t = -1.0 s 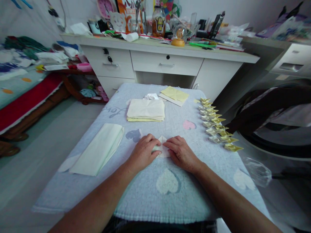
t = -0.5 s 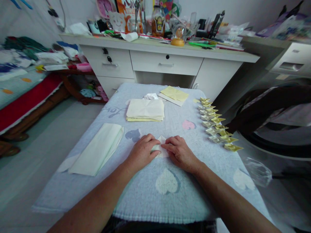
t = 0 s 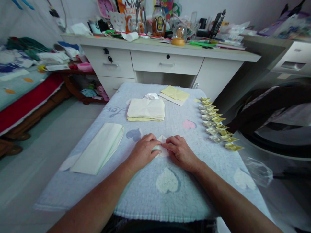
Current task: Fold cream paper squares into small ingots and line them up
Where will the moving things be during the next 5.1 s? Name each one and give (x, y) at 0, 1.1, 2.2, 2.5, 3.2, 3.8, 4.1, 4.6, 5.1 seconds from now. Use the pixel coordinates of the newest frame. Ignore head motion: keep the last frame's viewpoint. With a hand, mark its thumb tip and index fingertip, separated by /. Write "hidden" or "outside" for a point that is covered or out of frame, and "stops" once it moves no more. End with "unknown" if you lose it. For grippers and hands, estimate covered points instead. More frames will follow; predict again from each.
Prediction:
left hand: (159, 150)/(162, 145) (157, 153)/(159, 150) (161, 159)/(163, 151) (161, 157)/(161, 152) (161, 153)/(162, 153) (163, 154)/(162, 155) (162, 153)/(162, 155) (156, 150)/(155, 152) (154, 147)/(152, 151)
right hand: (170, 151)/(161, 147) (166, 146)/(158, 143) (167, 156)/(162, 143) (167, 158)/(164, 148) (171, 154)/(164, 150) (168, 153)/(165, 154) (169, 151)/(168, 154) (171, 149)/(173, 151) (169, 147)/(173, 149)

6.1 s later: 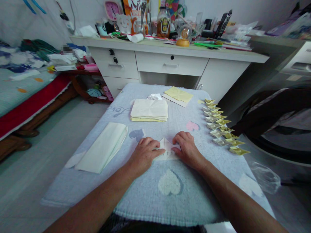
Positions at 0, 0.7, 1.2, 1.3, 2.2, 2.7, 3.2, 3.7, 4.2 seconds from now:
folded cream paper square: (165, 150) (162, 151) (164, 151) (164, 151) (164, 150) (163, 144) (169, 134) (170, 137) (170, 140)
left hand: (158, 153)/(165, 152) (145, 161)/(156, 155) (141, 161)/(151, 154) (141, 161)/(150, 155) (164, 143)/(167, 133) (164, 140)/(165, 131) (168, 139)/(166, 131) (159, 144)/(165, 141) (162, 147)/(165, 145)
right hand: (174, 148)/(173, 144) (163, 150)/(169, 144) (178, 149)/(178, 135) (180, 148)/(178, 135) (171, 152)/(173, 145) (173, 144)/(176, 129) (174, 141)/(176, 143) (182, 143)/(177, 139) (181, 147)/(176, 145)

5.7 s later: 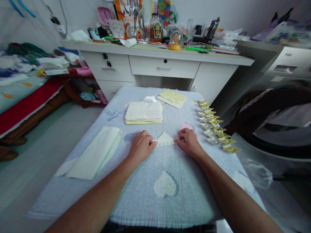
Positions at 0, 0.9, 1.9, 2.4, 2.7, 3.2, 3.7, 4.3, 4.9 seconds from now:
folded cream paper square: (165, 140) (165, 139) (164, 139) (163, 140) (164, 140) (162, 140) (162, 140) (160, 140) (154, 153)
left hand: (156, 142)/(151, 146) (158, 146)/(167, 144) (156, 151)/(162, 148) (147, 153)/(154, 149) (146, 153)/(153, 149) (145, 149)/(152, 142) (153, 147)/(157, 141) (157, 141)/(157, 136) (158, 145)/(160, 142)
right hand: (176, 140)/(178, 142) (176, 140)/(178, 140) (172, 150)/(163, 147) (173, 152)/(165, 146) (187, 150)/(177, 145) (171, 145)/(168, 142) (168, 145)/(165, 144) (167, 141)/(166, 144) (166, 144)/(164, 144)

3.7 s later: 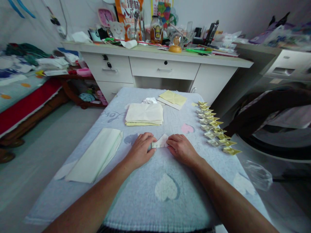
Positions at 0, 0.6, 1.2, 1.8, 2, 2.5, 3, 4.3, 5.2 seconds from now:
folded cream paper square: (162, 142) (161, 142) (155, 155) (160, 150) (160, 150) (162, 149) (161, 149) (162, 151) (152, 155)
left hand: (154, 149)/(157, 143) (158, 143)/(158, 138) (159, 147)/(161, 144) (161, 156)/(159, 149) (161, 155)/(158, 152) (161, 151)/(158, 154) (160, 152)/(164, 145) (160, 153)/(166, 147) (150, 145)/(153, 145)
right hand: (168, 147)/(166, 146) (168, 143)/(167, 145) (166, 145)/(165, 145) (167, 146)/(166, 147) (167, 145)/(167, 147) (168, 144)/(168, 146) (166, 144)/(168, 146) (167, 145)/(169, 140) (162, 154)/(160, 150)

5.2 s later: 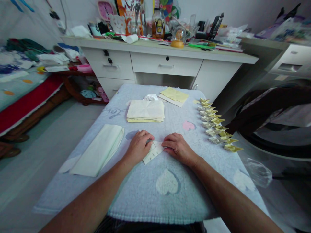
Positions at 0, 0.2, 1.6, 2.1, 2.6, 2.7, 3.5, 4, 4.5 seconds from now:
folded cream paper square: (153, 151) (154, 149) (166, 141) (161, 145) (160, 147) (160, 147) (160, 150) (160, 147) (164, 141)
left hand: (151, 142)/(154, 141) (148, 137)/(152, 137) (164, 149)/(163, 135) (159, 145)/(160, 133) (158, 145)/(161, 139) (159, 144)/(161, 138) (160, 138)/(162, 139) (158, 135)/(159, 132) (160, 139)/(159, 134)
right hand: (163, 150)/(161, 147) (165, 147)/(162, 148) (167, 142)/(167, 140) (168, 148)/(166, 143) (169, 147)/(164, 143) (168, 148)/(164, 144) (163, 145)/(167, 149) (164, 144)/(167, 149) (162, 147)/(165, 142)

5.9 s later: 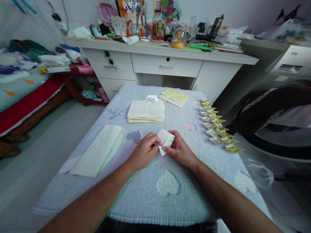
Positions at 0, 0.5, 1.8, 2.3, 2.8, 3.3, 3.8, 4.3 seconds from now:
folded cream paper square: (165, 141) (165, 140) (164, 142) (164, 145) (166, 150) stops
left hand: (156, 147)/(160, 148) (158, 148)/(162, 150) (163, 152)/(165, 135) (160, 141)/(161, 138) (164, 150)/(161, 145) (164, 144)/(162, 147) stops
right hand: (163, 148)/(167, 136) (163, 147)/(167, 135) (169, 142)/(169, 132) (172, 139)/(169, 136) (166, 144)/(169, 143) (165, 144)/(168, 145) (164, 145)/(168, 146) (167, 142)/(168, 145)

